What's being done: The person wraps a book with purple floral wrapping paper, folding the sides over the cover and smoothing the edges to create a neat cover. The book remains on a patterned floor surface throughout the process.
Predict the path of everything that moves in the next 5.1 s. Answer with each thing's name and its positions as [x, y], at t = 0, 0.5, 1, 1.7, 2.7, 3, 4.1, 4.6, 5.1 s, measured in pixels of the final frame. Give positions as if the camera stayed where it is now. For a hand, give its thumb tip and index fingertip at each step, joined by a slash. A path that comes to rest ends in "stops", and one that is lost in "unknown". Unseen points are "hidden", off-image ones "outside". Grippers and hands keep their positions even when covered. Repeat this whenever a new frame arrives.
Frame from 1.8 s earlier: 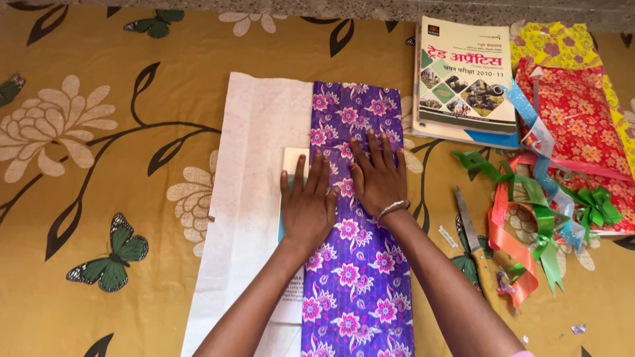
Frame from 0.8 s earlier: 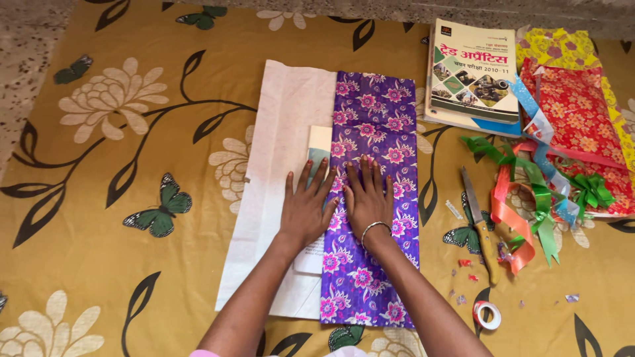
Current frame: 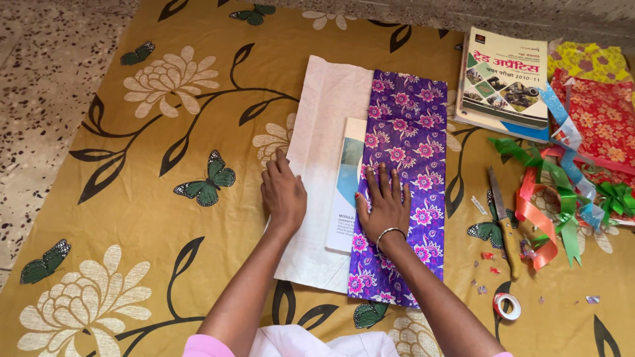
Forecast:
purple floral wrapping paper: [361, 180] [361, 179] [370, 179] [383, 179] stops
left hand: [298, 179]/[279, 151] [304, 173]/[299, 176] [316, 181]/[294, 178] [327, 199]/[317, 182] [347, 212]/[334, 183] [332, 221]/[326, 187] [334, 266]/[309, 225] [336, 265]/[327, 268] [345, 262]/[314, 242]

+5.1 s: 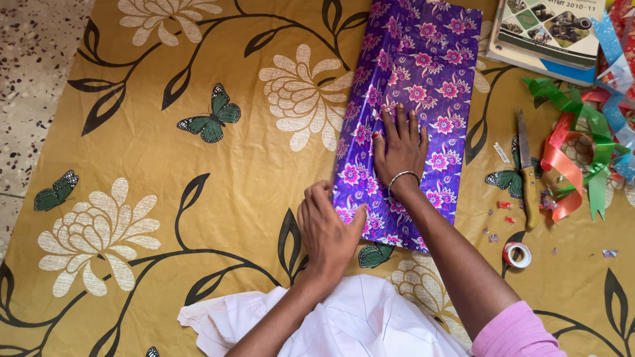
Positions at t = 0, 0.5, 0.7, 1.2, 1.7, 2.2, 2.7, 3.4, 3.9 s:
purple floral wrapping paper: [409, 123] [408, 124] [408, 125] [408, 126] [401, 127] [402, 126] [400, 124] [399, 129] [398, 131]
left hand: [359, 207]/[327, 185] [345, 209]/[345, 199] [349, 207]/[336, 202] [343, 200]/[328, 155] [356, 207]/[346, 168] [356, 211]/[349, 169] [360, 217]/[355, 173] [357, 220]/[345, 188] [356, 227]/[349, 194]
right hand: [377, 137]/[387, 108] [378, 140]/[386, 109] [377, 138]/[385, 109] [375, 140]/[384, 112] [372, 138]/[384, 120] [379, 139]/[378, 135] [355, 149]/[367, 150] [359, 164]/[358, 162] [360, 170]/[369, 150]

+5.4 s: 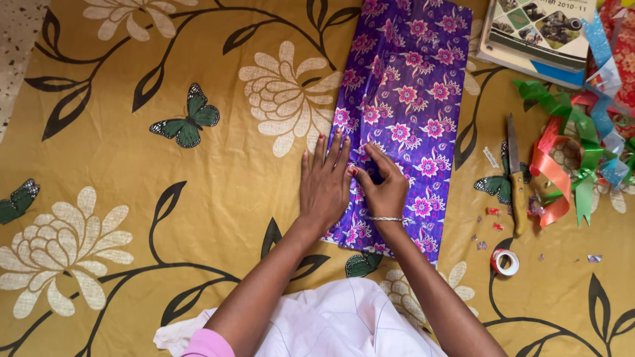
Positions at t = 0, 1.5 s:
left hand: [350, 169]/[345, 139] [360, 174]/[363, 143]
right hand: [354, 170]/[368, 146] [375, 82]/[389, 54]

